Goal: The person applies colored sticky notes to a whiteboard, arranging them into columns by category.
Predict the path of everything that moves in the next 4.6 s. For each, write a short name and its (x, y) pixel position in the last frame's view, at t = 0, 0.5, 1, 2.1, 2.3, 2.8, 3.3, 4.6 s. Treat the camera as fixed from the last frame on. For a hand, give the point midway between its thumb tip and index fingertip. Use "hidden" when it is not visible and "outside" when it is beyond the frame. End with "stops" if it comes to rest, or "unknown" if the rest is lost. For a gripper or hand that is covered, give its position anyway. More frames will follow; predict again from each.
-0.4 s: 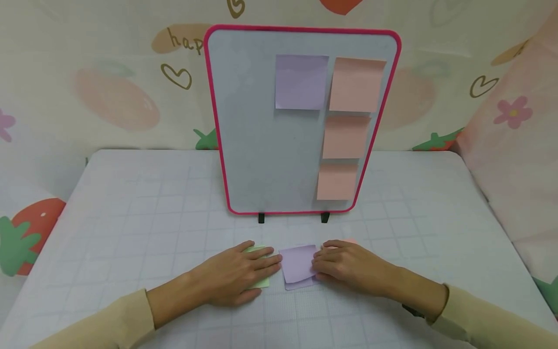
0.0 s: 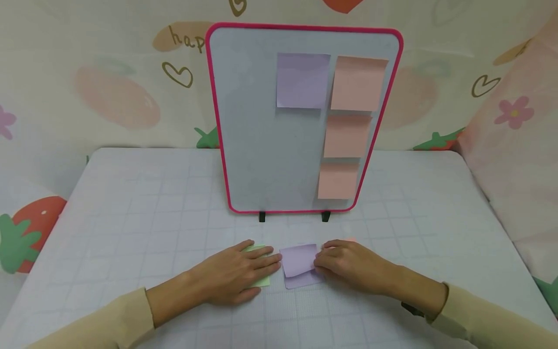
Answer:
purple sticky note: (299, 261) (299, 260) (299, 259) (303, 247) (304, 243) (301, 225) (295, 204) (296, 132)
left hand: (268, 271) (269, 281) (272, 289) stops
right hand: (313, 263) (312, 261) (312, 261) (317, 237) (317, 234) (315, 223) (313, 207) (314, 146)

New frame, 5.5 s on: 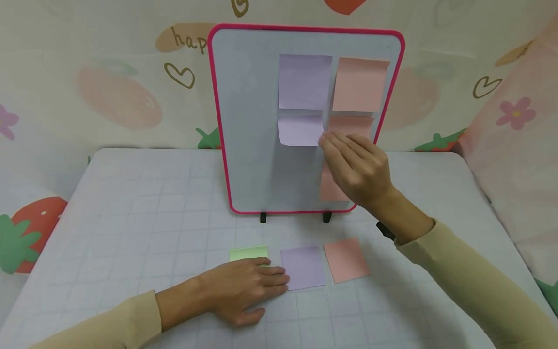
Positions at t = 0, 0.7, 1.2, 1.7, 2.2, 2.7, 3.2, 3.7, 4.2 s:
left hand: (274, 289) (278, 285) (278, 239) (273, 155) (279, 149) (275, 146) (274, 144) unknown
right hand: (318, 143) (317, 145) (316, 146) (316, 146) (307, 151) (288, 147) (293, 142) (308, 140) (312, 140)

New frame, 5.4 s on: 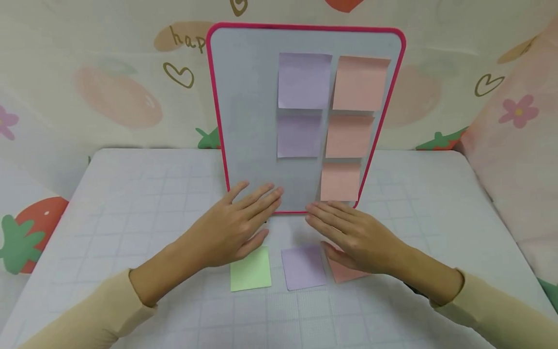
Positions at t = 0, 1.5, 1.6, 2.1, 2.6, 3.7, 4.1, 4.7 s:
purple sticky note: (303, 268) (303, 268) (303, 268) (302, 265) (303, 264) (302, 253) (302, 250) (300, 222)
left hand: (271, 212) (275, 272) unknown
right hand: (310, 225) (307, 270) (306, 270) (310, 270) (311, 268) (319, 252) (318, 247) (317, 220)

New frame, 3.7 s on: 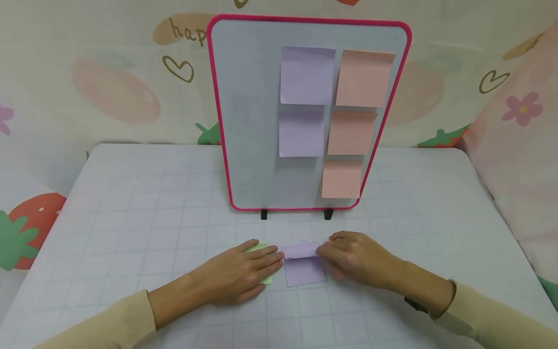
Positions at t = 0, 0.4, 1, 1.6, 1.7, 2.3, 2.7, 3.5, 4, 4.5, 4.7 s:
purple sticky note: (303, 251) (303, 248) (301, 219) (297, 186) (298, 183) (299, 174) stops
right hand: (320, 250) (320, 245) (318, 218) (314, 193) (315, 190) (314, 181) stops

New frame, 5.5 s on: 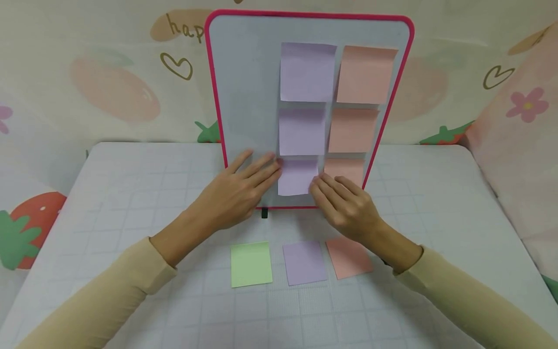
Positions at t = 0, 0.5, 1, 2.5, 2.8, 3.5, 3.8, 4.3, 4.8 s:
left hand: (266, 183) (268, 183) (266, 184) (279, 186) (282, 187) (272, 196) (262, 209) (244, 250) (231, 265)
right hand: (309, 184) (297, 191) (287, 188) (308, 188) (307, 187) (303, 193) (298, 204) (273, 246) (268, 262)

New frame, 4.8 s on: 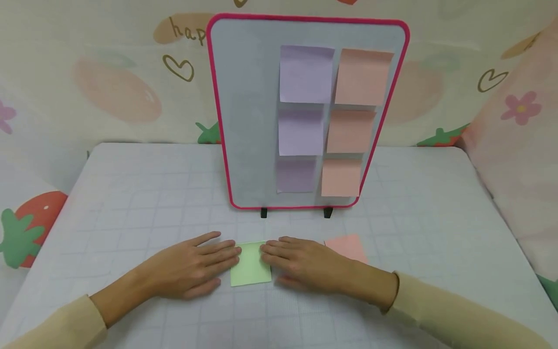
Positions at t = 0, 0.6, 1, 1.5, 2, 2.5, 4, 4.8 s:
right hand: (267, 261) (263, 265) (260, 265) (260, 265) (260, 263) (265, 265) (264, 259) (260, 250)

